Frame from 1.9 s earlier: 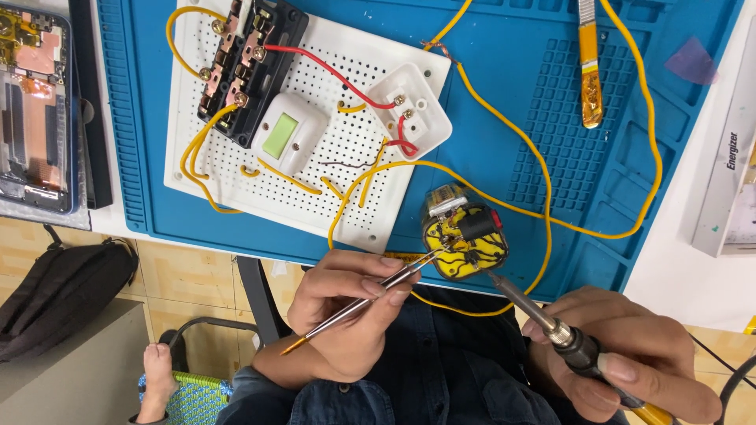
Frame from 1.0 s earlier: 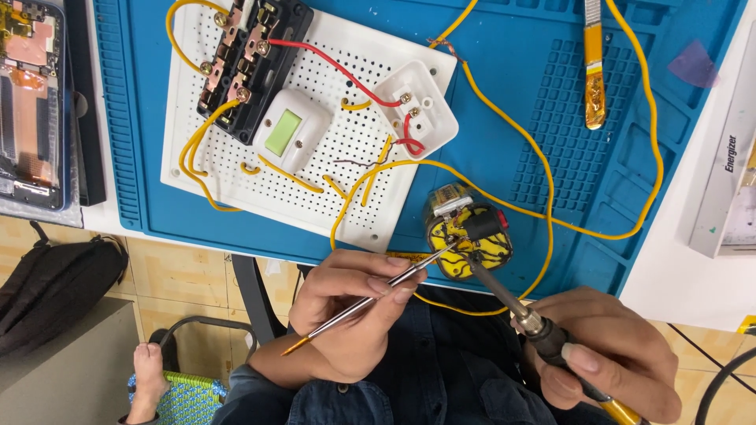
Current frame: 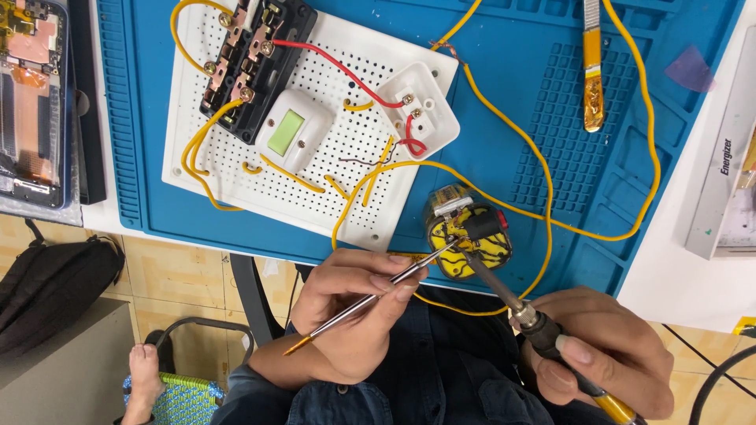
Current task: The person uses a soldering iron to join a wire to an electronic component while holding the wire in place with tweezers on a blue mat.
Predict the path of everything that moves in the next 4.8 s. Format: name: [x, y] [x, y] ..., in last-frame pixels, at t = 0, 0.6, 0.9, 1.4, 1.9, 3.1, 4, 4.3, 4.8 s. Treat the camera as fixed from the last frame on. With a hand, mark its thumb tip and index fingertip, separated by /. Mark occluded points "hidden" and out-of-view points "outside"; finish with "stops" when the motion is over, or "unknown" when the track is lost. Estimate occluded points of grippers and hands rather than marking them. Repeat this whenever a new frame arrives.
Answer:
right hand: [554, 358]/[574, 341] [548, 353]/[564, 334] [545, 347]/[562, 331] [545, 357]/[562, 331] [546, 340]/[566, 329] [549, 350]/[564, 327] [550, 348]/[565, 326] [553, 347]/[569, 328] [556, 339]/[573, 332]

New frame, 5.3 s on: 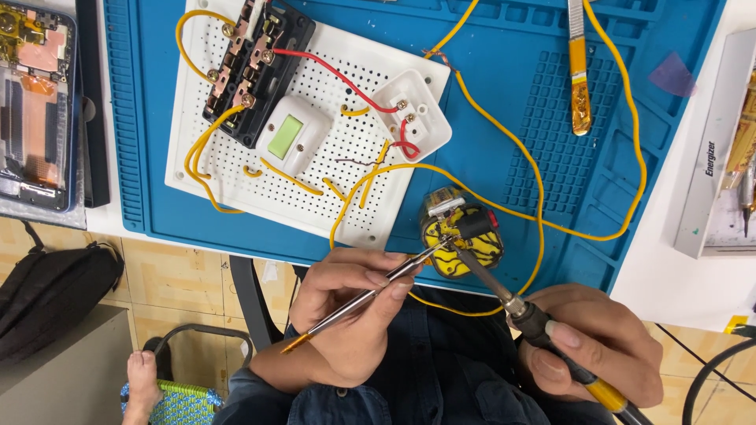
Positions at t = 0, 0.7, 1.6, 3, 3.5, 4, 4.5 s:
soldering iron with black and yellow handle: [530, 321] [544, 328] [541, 328] stops
right hand: [543, 338]/[559, 323] [559, 332]/[579, 333] [552, 333]/[577, 332] [558, 331]/[572, 329] [558, 326]/[572, 330] [554, 330]/[566, 326] [552, 344]/[567, 332]

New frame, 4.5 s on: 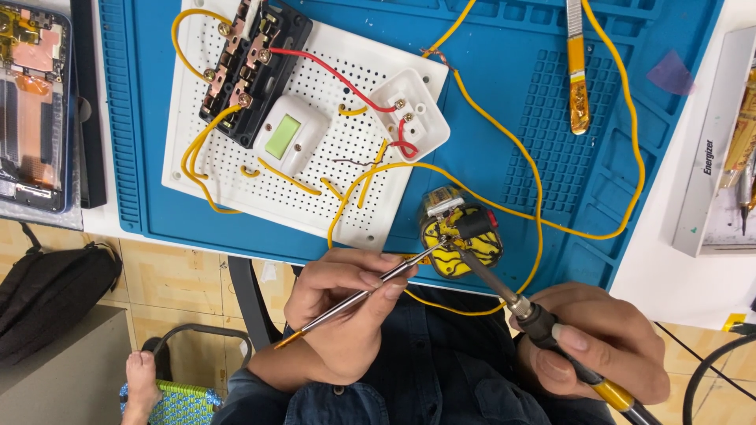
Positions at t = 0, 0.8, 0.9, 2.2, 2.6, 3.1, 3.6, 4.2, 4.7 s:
right hand: [552, 341]/[567, 329] [560, 358]/[577, 340] [556, 353]/[573, 336] [547, 351]/[560, 333] [552, 356]/[565, 334] [555, 366]/[565, 335] [550, 350]/[560, 331] [559, 369]/[570, 339] [565, 372]/[578, 342]

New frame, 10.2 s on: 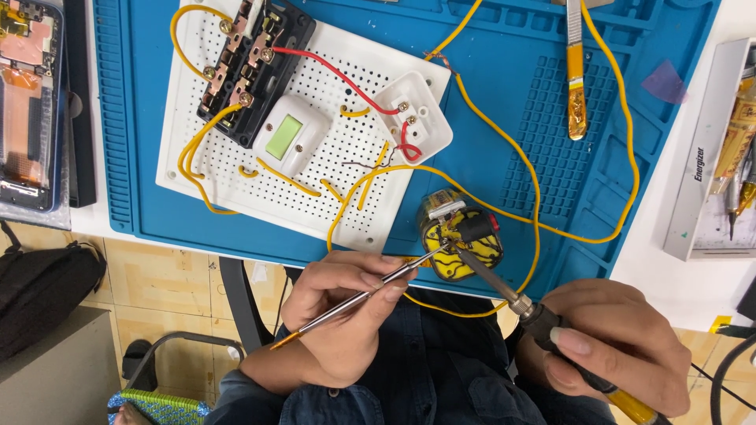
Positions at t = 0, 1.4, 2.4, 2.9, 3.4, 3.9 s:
soldering iron with black and yellow handle: [539, 321] [546, 326] [539, 322] [554, 331] [604, 360] [591, 350]
right hand: [549, 364]/[562, 334] [562, 375]/[574, 342] [552, 364]/[561, 336] [566, 377]/[581, 348] [616, 387]/[651, 379] [643, 424]/[642, 369]

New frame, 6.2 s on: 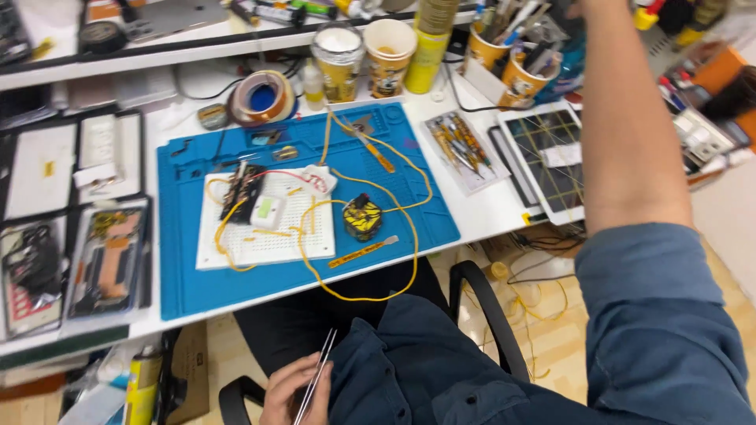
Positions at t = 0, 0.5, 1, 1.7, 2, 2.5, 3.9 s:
metal tweezers with amber-taped end: [314, 378] [349, 395] [357, 397] [425, 309] [497, 160] [479, 162] [479, 162]
yellow and black patterned UV lamp device: [361, 218] [361, 218] [361, 218] [361, 218] [361, 218] [361, 218] [356, 240]
left hand: [330, 366]/[314, 369] [379, 368]/[362, 370] [390, 365]/[376, 365] [450, 349]/[410, 264] outside outside [375, 256]/[361, 221]

